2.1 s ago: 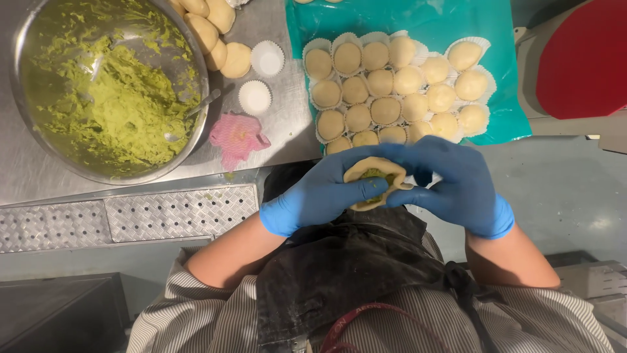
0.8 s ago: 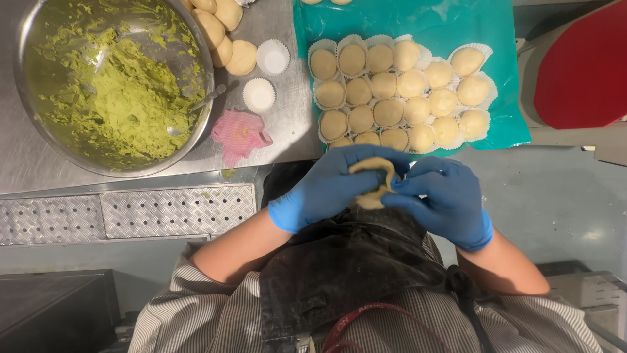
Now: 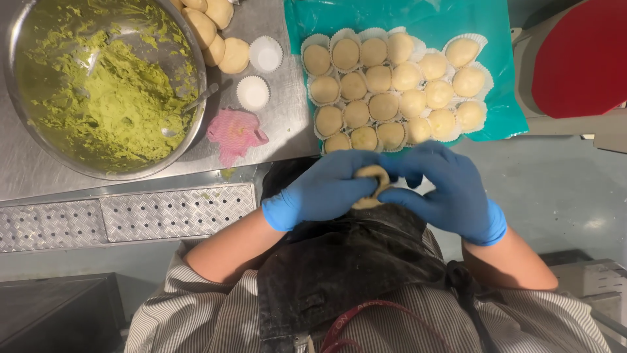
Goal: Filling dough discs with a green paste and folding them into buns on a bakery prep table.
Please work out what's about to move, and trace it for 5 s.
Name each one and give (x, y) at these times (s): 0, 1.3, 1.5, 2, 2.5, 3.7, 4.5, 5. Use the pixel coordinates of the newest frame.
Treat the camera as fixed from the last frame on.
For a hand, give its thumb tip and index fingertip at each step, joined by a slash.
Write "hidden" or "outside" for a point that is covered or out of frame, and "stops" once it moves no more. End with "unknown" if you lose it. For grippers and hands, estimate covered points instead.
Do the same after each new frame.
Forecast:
filled dough bun: (371, 186) (383, 181) (377, 179) (390, 177) (386, 175) (387, 167) (403, 120) (460, 132)
left hand: (373, 180)/(394, 172) (380, 154)/(405, 156) (377, 136)/(406, 137) (357, 114)/(411, 107) (342, 114)/(414, 105) (350, 103)/(429, 122) (304, 89)/(307, 74) (257, 51)/(256, 42)
right hand: (380, 192)/(384, 170) (375, 204)/(387, 179) (378, 193)/(390, 166) (402, 167)/(406, 170) (400, 169)/(404, 171) (397, 155)/(406, 168) (447, 127)/(433, 112) (475, 132)/(454, 132)

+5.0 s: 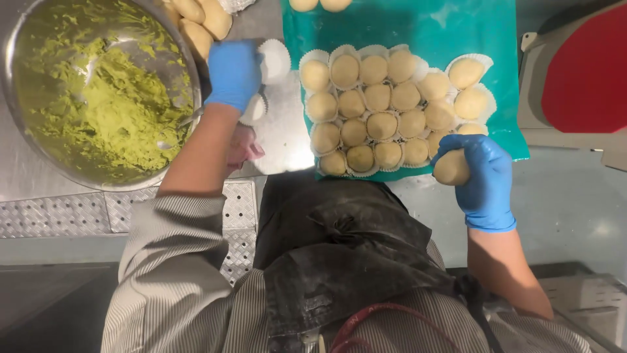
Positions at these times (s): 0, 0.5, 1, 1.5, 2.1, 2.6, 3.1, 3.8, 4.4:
filled dough bun: (452, 168) (368, 138) (379, 137) (449, 57) (535, 65) stops
round dough piece: outside outside outside outside outside outside (363, 106) (324, 166) (348, 181)
white paper cup: (273, 61) (316, 89) (379, 131) (460, 47) (538, 58) stops
left hand: (257, 55)/(257, 45) (359, 120)/(367, 103) (374, 121)/(383, 113) (358, 149)/(365, 131) (313, 157)/(322, 147) (290, 170)/(299, 158) (321, 167)/(309, 125) (303, 169)/(303, 142) (324, 182)/(322, 163)
right hand: (475, 147)/(454, 145) (387, 131)/(379, 109) (376, 138)/(389, 110) (461, 56)/(463, 38) (430, 28)/(423, 10) outside (377, 88)/(362, 78) (341, 160)/(338, 135) (336, 192)/(350, 141)

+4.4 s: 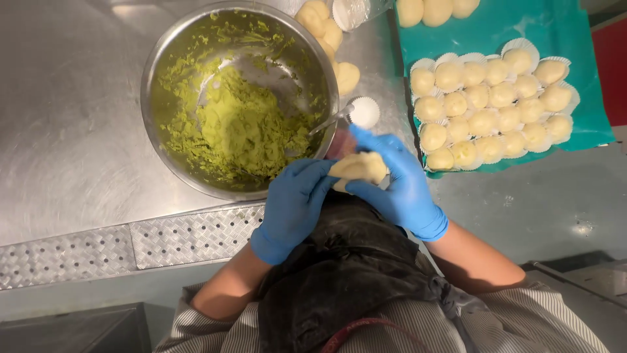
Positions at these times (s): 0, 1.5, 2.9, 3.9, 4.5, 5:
round dough piece: (359, 171) (352, 174) (296, 193) (235, 186) (232, 187) (247, 163)
metal spoon: (326, 124) (326, 124) (326, 124) (326, 124) (300, 122) (283, 143)
left hand: (335, 173)/(332, 157) (345, 180)/(334, 153) (298, 187)/(301, 166) (201, 188)/(231, 173) (202, 192)/(228, 173) (249, 176)/(246, 150)
right hand: (347, 184)/(357, 133) (352, 168)/(350, 160) (303, 174)/(305, 164) (336, 84)/(344, 74) (305, 119)/(299, 117) (292, 184)/(280, 176)

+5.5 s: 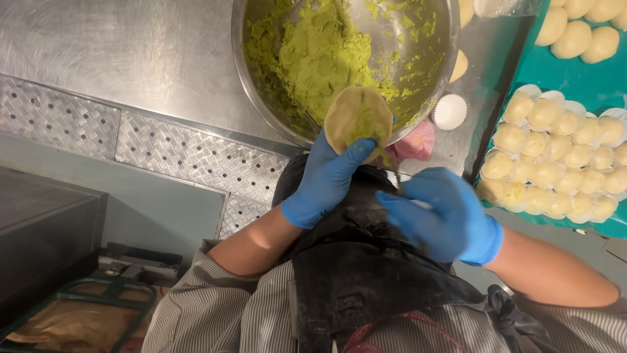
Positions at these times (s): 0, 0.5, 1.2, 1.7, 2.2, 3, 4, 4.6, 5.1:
round dough piece: (358, 123) (274, 112) (262, 119) (310, 112) (326, 109) (360, 145) (374, 151) (387, 181) (399, 155)
metal spoon: (390, 167) (423, 84) (397, 71) (412, 93) (414, 125) hidden (394, 69) stops
left hand: (369, 144)/(361, 109) (275, 116)/(273, 101) (261, 125)/(262, 110) (310, 116)/(310, 100) (340, 121)/(331, 94) (361, 158)/(372, 135) (381, 158)/(389, 133) (397, 188)/(410, 172) (408, 161)/(425, 122)
right hand: (390, 206)/(399, 207) (444, 77)/(434, 78) (418, 52)/(402, 61) (454, 70)/(435, 84) (482, 127)/(454, 130) (371, 159)/(367, 145) (410, 165)/(408, 153) (408, 202)/(413, 171) (435, 157)/(436, 149)

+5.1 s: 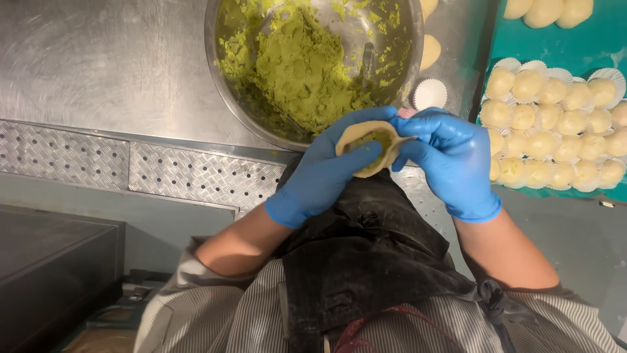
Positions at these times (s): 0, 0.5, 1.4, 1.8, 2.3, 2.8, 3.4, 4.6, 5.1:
round dough piece: (369, 148) (378, 163) (383, 167) (387, 167) (388, 189) (390, 163) (380, 183) (391, 193) (401, 188)
left hand: (372, 152)/(387, 113) (376, 161)/(397, 134) (384, 166)/(410, 138) (388, 169)/(413, 139) (395, 184)/(430, 154) (394, 168)/(414, 133) (394, 183)/(412, 122) (374, 119)/(445, 131) (383, 125)/(442, 142)
right hand: (408, 147)/(406, 139) (403, 160)/(408, 156) (394, 184)/(410, 172) (400, 179)/(413, 161) (395, 202)/(395, 172) (398, 186)/(412, 176) (378, 211)/(396, 192) (377, 221)/(403, 195) (401, 193)/(402, 182)

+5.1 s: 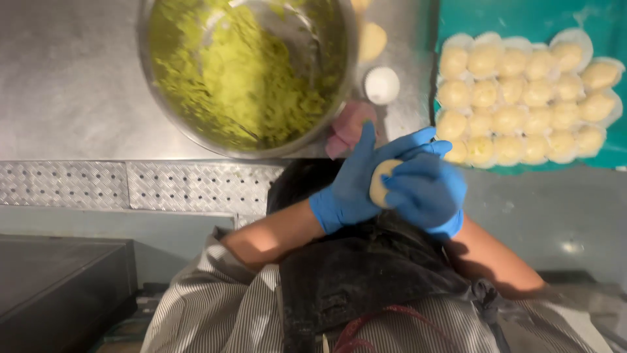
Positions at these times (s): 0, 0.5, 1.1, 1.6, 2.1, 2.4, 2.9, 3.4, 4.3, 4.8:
round dough piece: (387, 183) (484, 172) (508, 168) (496, 169) (497, 164) (491, 166) (489, 170) (497, 154) (462, 101) (448, 109)
white paper cup: (381, 85) (381, 85) (381, 85) (404, 41) (393, 45) (407, 43) (453, 39) hidden (497, 80) (520, 86)
white paper cup: hidden hidden hidden hidden hidden hidden (329, 52) (343, 24) stops
left hand: (363, 120)/(427, 131) (277, 123)/(274, 107) (294, 82)/(284, 80) (286, 72)/(279, 63) (290, 78)/(284, 66) (298, 74)/(285, 77) (306, 57)/(293, 67) (326, 60)/(299, 58) (437, 96)/(446, 71) (445, 93)/(441, 75)
right hand: (385, 188)/(386, 177) (515, 139)/(502, 160) (541, 119)/(528, 155) (552, 136)/(503, 145) (474, 163)/(506, 138) (469, 167)/(501, 140) (468, 171)/(498, 143) (489, 145)/(498, 133) (489, 87)/(469, 74) (479, 103)/(475, 78)

